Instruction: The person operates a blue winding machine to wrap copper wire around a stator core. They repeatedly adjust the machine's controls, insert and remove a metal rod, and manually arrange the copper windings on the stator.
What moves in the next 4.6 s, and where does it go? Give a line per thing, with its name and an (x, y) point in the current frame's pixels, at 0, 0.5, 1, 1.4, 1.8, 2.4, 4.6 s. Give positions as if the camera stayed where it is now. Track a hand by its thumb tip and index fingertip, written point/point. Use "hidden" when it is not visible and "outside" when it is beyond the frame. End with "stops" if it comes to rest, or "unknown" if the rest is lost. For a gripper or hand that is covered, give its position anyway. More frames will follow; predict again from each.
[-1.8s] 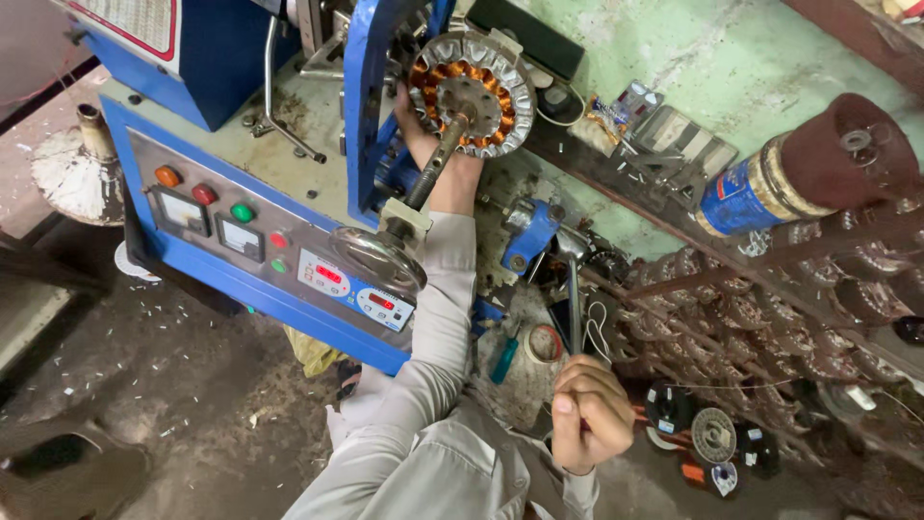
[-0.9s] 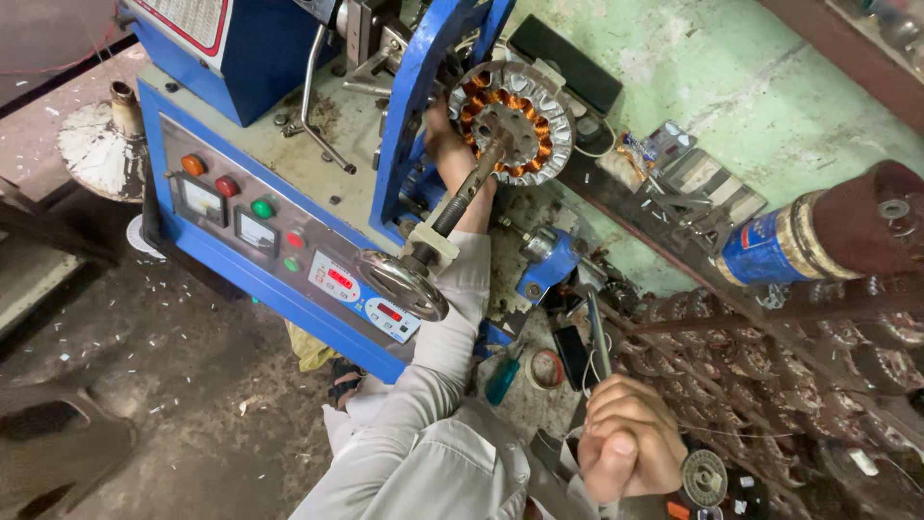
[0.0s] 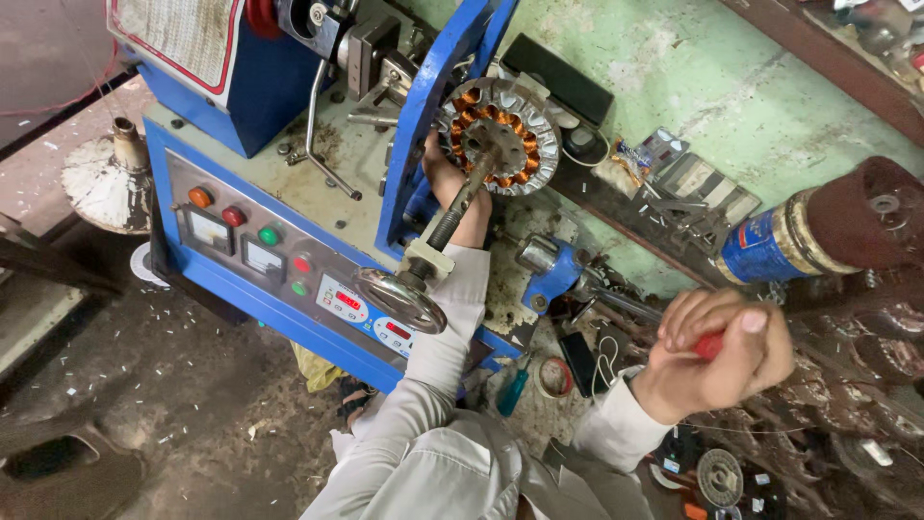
metal lever with red handle: (664, 321) (685, 260) (679, 252) (676, 211) (645, 211) (674, 188) (674, 188)
left hand: (427, 134)/(436, 115) (423, 132)/(440, 108) (423, 136)/(437, 115) (420, 137)/(436, 115) (427, 136)/(443, 111) (425, 138)/(439, 112) (353, 340)/(347, 314)
right hand: (757, 317)/(710, 337) (806, 179)/(764, 219) (796, 165)/(759, 213) (768, 98)/(754, 141) (732, 83)/(726, 113) (479, 119)/(455, 105) (484, 115)/(464, 110)

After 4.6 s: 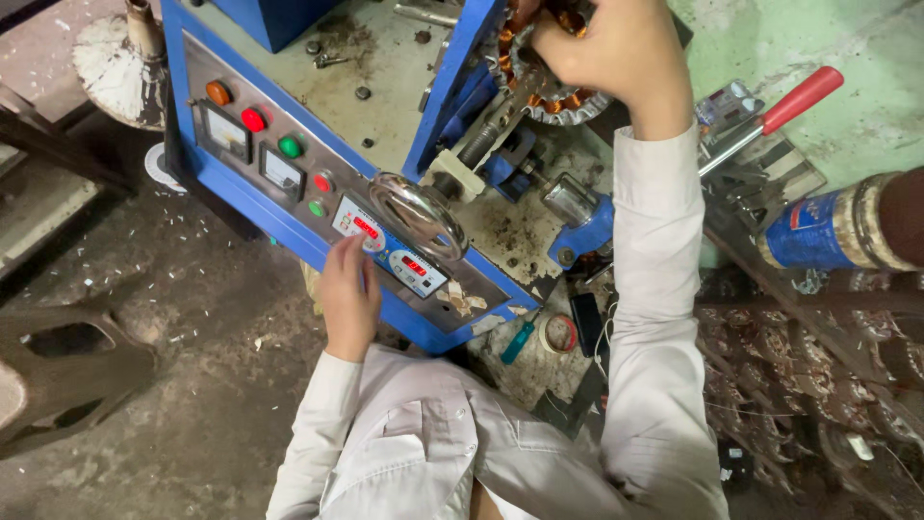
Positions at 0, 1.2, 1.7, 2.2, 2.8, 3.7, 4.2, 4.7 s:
stator core with copper windings: (556, 61) (573, 50) (574, 45) (561, 52) stops
left hand: (368, 263)/(365, 235) (534, 247)/(549, 234) (535, 248)/(543, 231) (533, 249)/(538, 233) (532, 252)/(536, 237) (526, 253)/(526, 238) stops
right hand: (555, 24)/(534, 13) (551, 21)/(551, 8) (600, 36)/outside (570, 94)/(611, 71) (560, 106)/(604, 75) (563, 121)/(605, 97) (552, 138)/(594, 97) (558, 149)/(581, 122)

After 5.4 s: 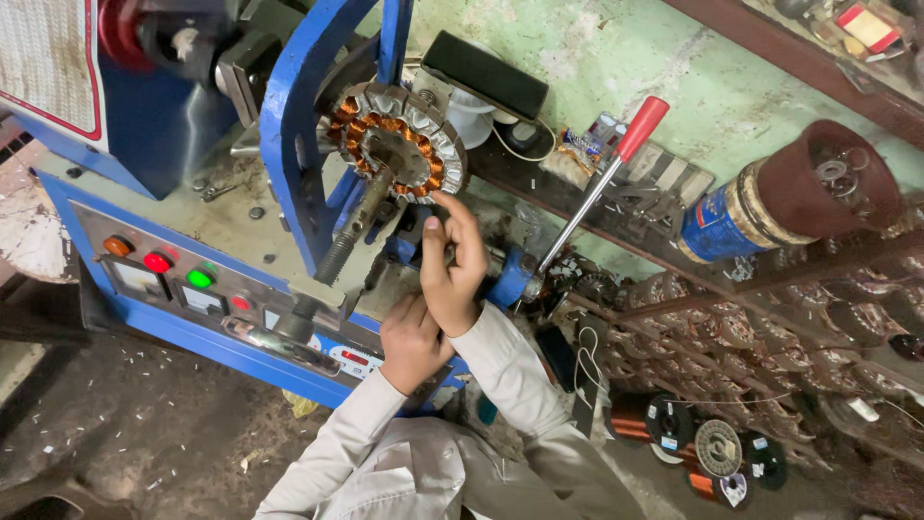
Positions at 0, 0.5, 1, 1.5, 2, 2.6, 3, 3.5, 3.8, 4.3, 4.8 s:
left hand: (456, 315)/(445, 305) (454, 314)/(445, 304) (451, 317)/(444, 303) (450, 316)/(444, 306) (451, 315)/(444, 305) (455, 313)/(457, 300) stops
right hand: (431, 222)/(438, 195) (427, 221)/(435, 195) (429, 220)/(434, 195) (427, 222)/(436, 194) (428, 221)/(438, 192) (398, 132)/(410, 111) (388, 118)/(412, 102) (391, 114)/(415, 101) (394, 116)/(419, 105) stops

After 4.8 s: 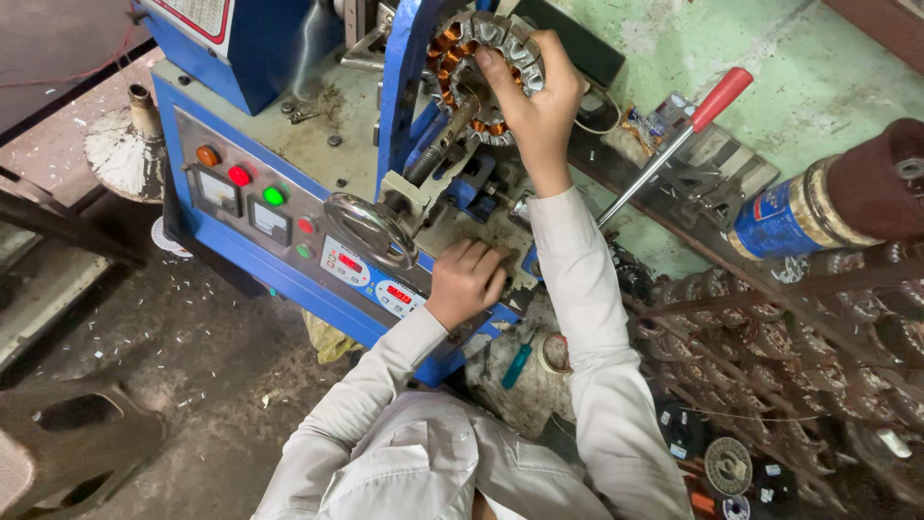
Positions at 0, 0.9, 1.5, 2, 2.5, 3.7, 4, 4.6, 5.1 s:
left hand: (500, 264)/(503, 254) (500, 268)/(503, 257) (501, 270)/(501, 255) (500, 272)/(498, 258) (499, 272)/(496, 258) (498, 272)/(499, 257) (499, 274)/(498, 259) (496, 270)/(499, 256) (473, 224)/(476, 199)

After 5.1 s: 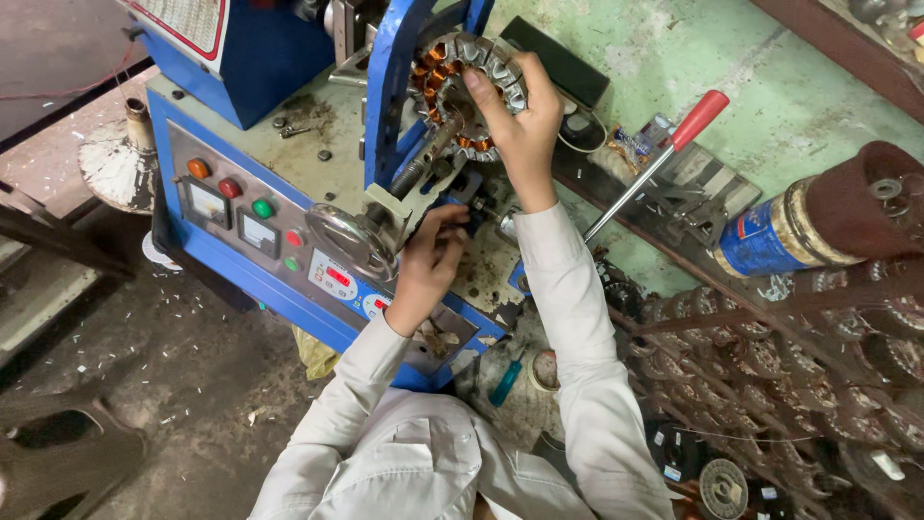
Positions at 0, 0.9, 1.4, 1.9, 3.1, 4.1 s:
metal lever with red handle: (654, 168) (654, 215) (562, 337) (585, 321) (652, 241) (665, 168)
left hand: (458, 238)/(462, 213) (526, 143)/(430, 97) (530, 147)/(414, 84) (518, 157)/(435, 62) (520, 159)/(434, 63) (525, 151)/(432, 64)
right hand: (473, 74)/(491, 70) (752, 89)/(716, 138) (559, 365)/(554, 381) (586, 361)/(572, 372) (737, 161)/(705, 209) (703, 47)/(700, 70)

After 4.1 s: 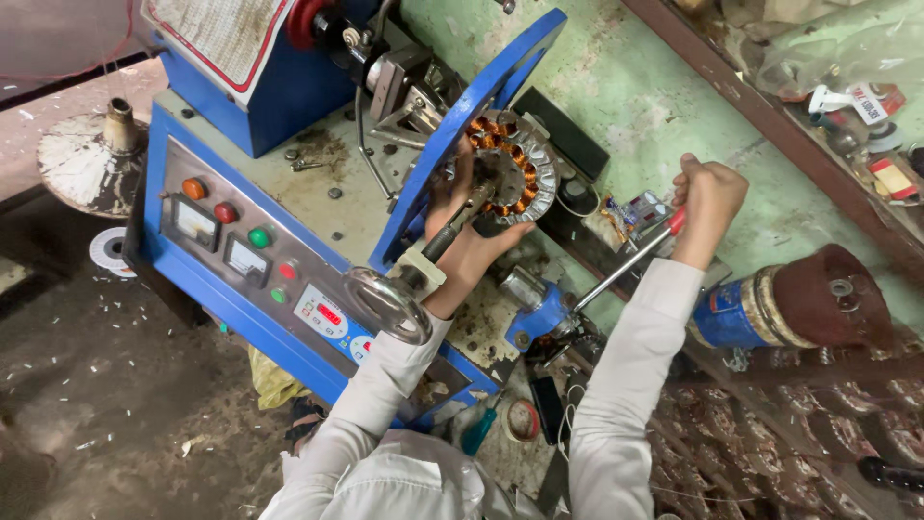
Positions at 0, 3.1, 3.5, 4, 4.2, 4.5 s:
left hand: (537, 225)/(467, 139) (309, 324)/(300, 321) (478, 346)/(477, 334) (505, 305)/(502, 296) (503, 303)/(500, 293) (487, 296)/(482, 287)

